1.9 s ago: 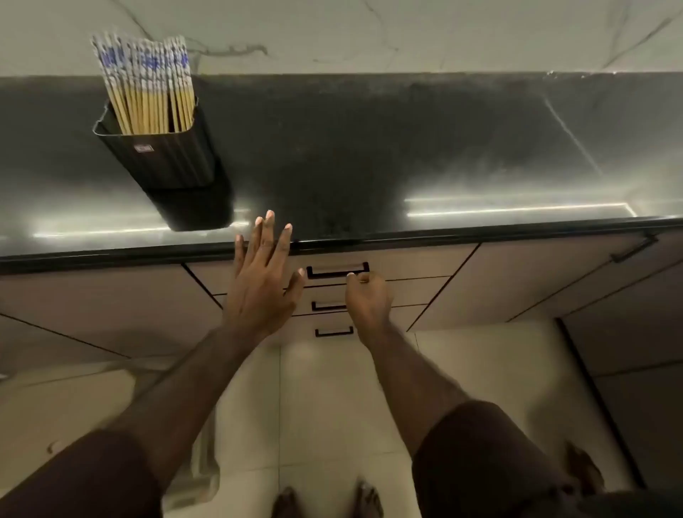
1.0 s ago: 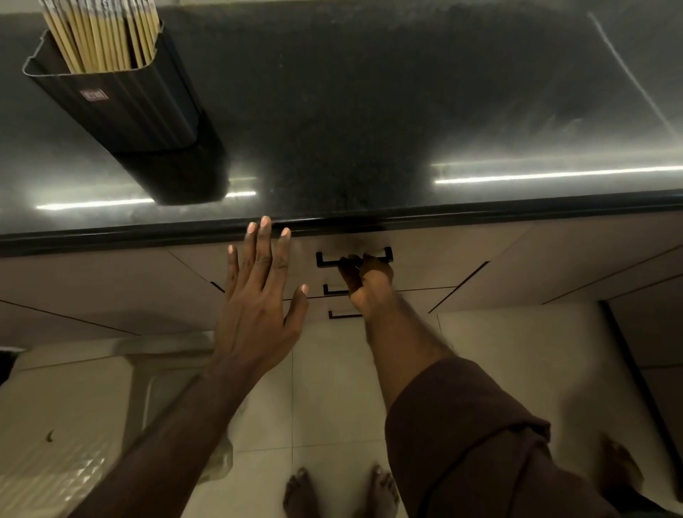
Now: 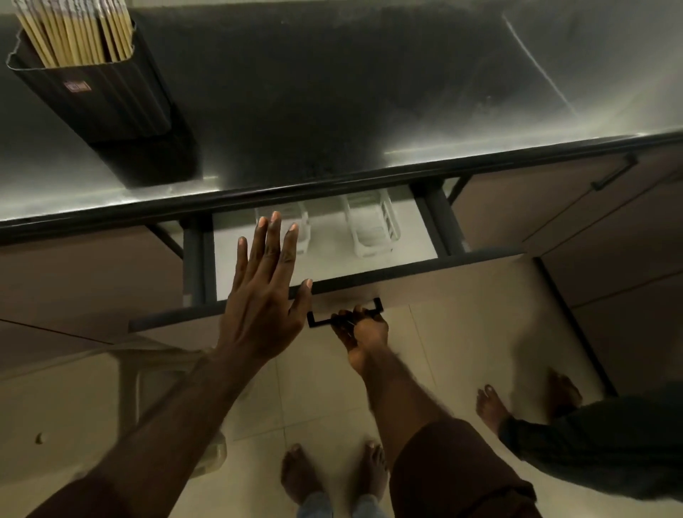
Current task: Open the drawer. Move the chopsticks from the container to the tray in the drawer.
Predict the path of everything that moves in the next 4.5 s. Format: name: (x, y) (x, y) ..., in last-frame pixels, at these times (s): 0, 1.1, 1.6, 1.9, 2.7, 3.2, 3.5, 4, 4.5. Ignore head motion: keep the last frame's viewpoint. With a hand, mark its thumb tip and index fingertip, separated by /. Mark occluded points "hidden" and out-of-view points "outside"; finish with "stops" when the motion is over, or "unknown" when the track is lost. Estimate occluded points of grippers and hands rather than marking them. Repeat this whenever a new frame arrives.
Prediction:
kitchen drawer with black handle: (326, 265) (337, 303) (359, 281) stops
bunch of blue-patterned wooden chopsticks: hidden hidden hidden hidden hidden hidden hidden outside (33, 28)
left hand: (306, 279)/(286, 224) (347, 465)/(322, 399) (288, 496)/(250, 421) outside/(82, 451) outside outside outside outside outside
right hand: (353, 313)/(349, 308) (388, 438)/(383, 443) (349, 488)/(353, 492) (224, 479)/(243, 493) outside/(40, 378) outside outside outside outside

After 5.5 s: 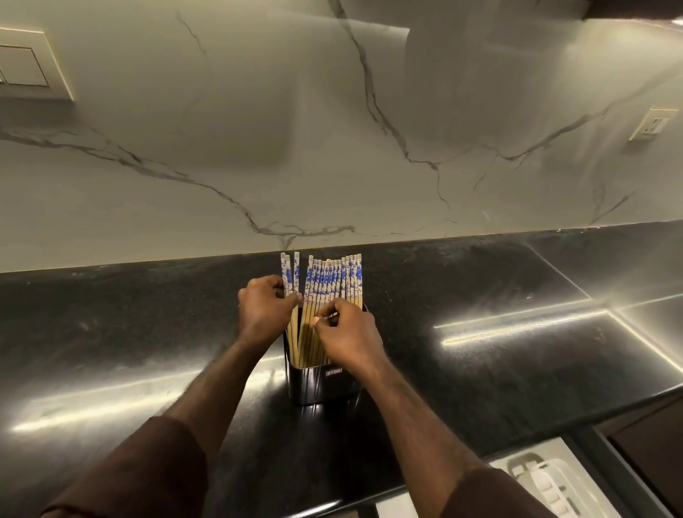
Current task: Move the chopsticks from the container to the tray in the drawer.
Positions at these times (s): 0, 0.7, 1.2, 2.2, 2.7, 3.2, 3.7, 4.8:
bunch of blue-patterned wooden chopsticks: (292, 313) (317, 268) (371, 329) outside outside outside outside outside
left hand: (298, 294)/(297, 292) (321, 233)/(317, 223) (365, 273)/(371, 264) outside outside outside outside outside
right hand: (315, 318)/(318, 309) (322, 299)/(310, 297) (371, 361)/(352, 372) outside outside outside outside outside

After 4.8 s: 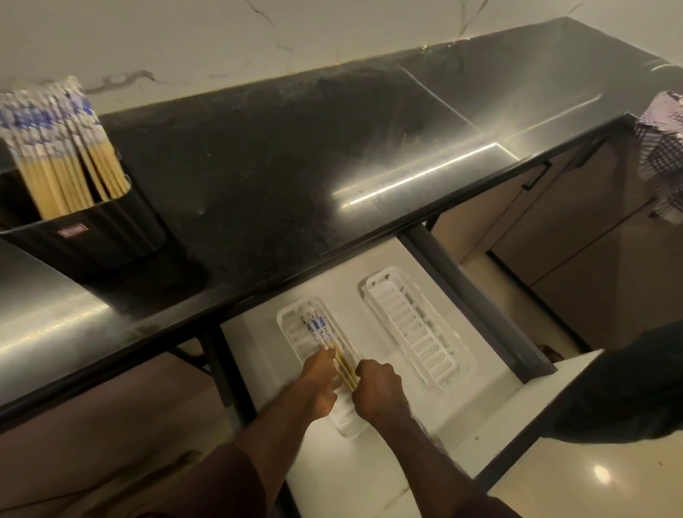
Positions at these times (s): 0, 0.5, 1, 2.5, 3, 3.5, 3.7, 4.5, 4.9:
bunch of blue-patterned wooden chopsticks: (340, 362) (313, 362) stops
bunch of blue-patterned wooden chopsticks: hidden hidden outside outside (193, 232) (351, 367) (352, 376) (339, 367) (339, 367)
left hand: (334, 350)/(345, 357) (209, 213)/(214, 199) outside outside (166, 171)/(175, 162) (327, 324)/(333, 325) (331, 352)/(337, 344) (330, 347)/(340, 345) (326, 346)/(332, 346)
right hand: (360, 385)/(357, 377) (258, 246)/(251, 236) (54, 159)/(50, 142) outside (231, 299)/(225, 299) (372, 413)/(366, 418) (377, 408)/(367, 414) (344, 404)/(346, 397) (340, 402)/(342, 393)

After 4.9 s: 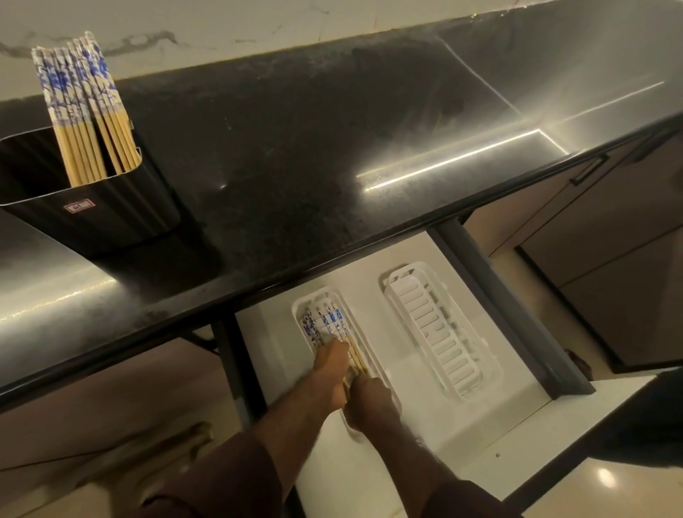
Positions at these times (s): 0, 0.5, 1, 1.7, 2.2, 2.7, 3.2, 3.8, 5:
bunch of blue-patterned wooden chopsticks: hidden hidden hidden hidden (14, 126) (27, 128) (11, 125) outside (352, 329)
left hand: (341, 342)/(347, 342) (349, 347)/(358, 342) (348, 329)/(357, 332) (34, 59)/(32, 46) (46, 81)/(11, 41) (61, 88)/(39, 53) (47, 91)/(38, 75) outside (336, 283)/(343, 282)
right hand: (352, 401)/(355, 390) (352, 383)/(353, 371) (359, 362)/(353, 351) (112, 144)/(110, 119) (50, 125)/(50, 106) (64, 125)/(64, 108) (60, 127)/(62, 112) outside/(12, 84) (381, 389)/(370, 387)

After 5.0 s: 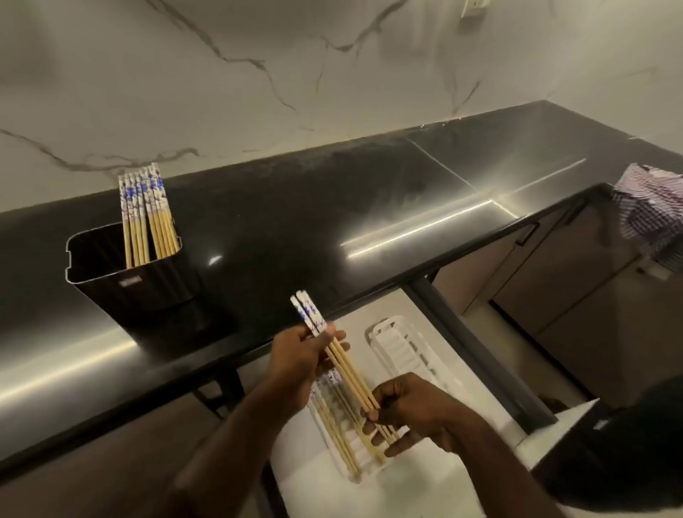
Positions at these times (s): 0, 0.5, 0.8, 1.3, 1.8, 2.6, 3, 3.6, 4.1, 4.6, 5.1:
bunch of blue-patterned wooden chopsticks: (345, 367) (363, 423) (350, 411) (348, 410) (347, 411) (347, 410) (347, 410) (346, 411) (352, 414) hidden hidden
left hand: (330, 331)/(335, 331) (348, 406)/(352, 399) (341, 400)/(347, 393) (346, 407)/(347, 400) (347, 410)/(349, 408) (346, 409)/(350, 410) (348, 413)/(347, 415) (353, 406)/(347, 418) (339, 383)/(349, 386) (214, 258)/(215, 251) (108, 200)/(97, 182)
right hand: (371, 417)/(363, 418) (376, 451)/(375, 457) (358, 443)/(360, 440) (356, 447)/(358, 437) (353, 445)/(356, 436) (356, 433)/(359, 430) (350, 432)/(351, 428) (344, 438)/(346, 432) (360, 410)/(350, 403) (259, 301)/(253, 278) (149, 248)/(146, 226)

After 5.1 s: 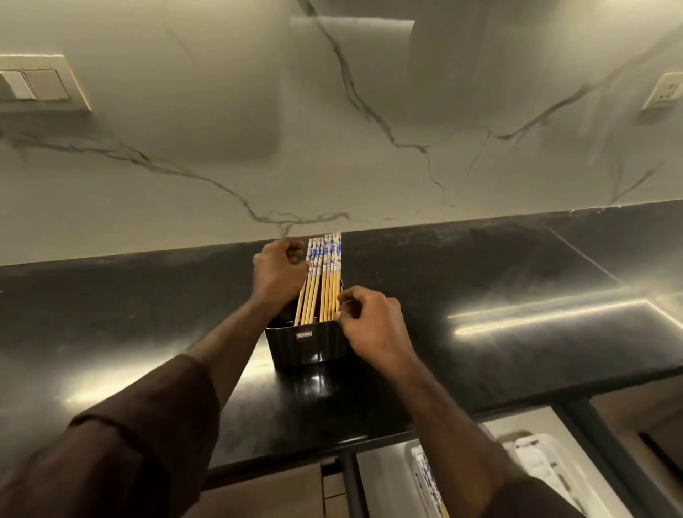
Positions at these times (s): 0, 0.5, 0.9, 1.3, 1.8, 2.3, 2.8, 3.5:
bunch of blue-patterned wooden chopsticks: (308, 286) (308, 286) (309, 286) (298, 277) (301, 233) (372, 299) (663, 516) outside
left hand: (308, 262)/(302, 245) (312, 268)/(298, 245) (315, 269)/(303, 247) (306, 257)/(298, 241) (308, 202)/(301, 183) (375, 257)/(379, 255) (644, 455)/(641, 441) (667, 499)/(670, 496)
right hand: (336, 312)/(335, 291) (326, 297)/(325, 282) (323, 294)/(322, 279) (318, 292)/(321, 274) (304, 273)/(295, 268) (371, 344)/(357, 345) outside outside

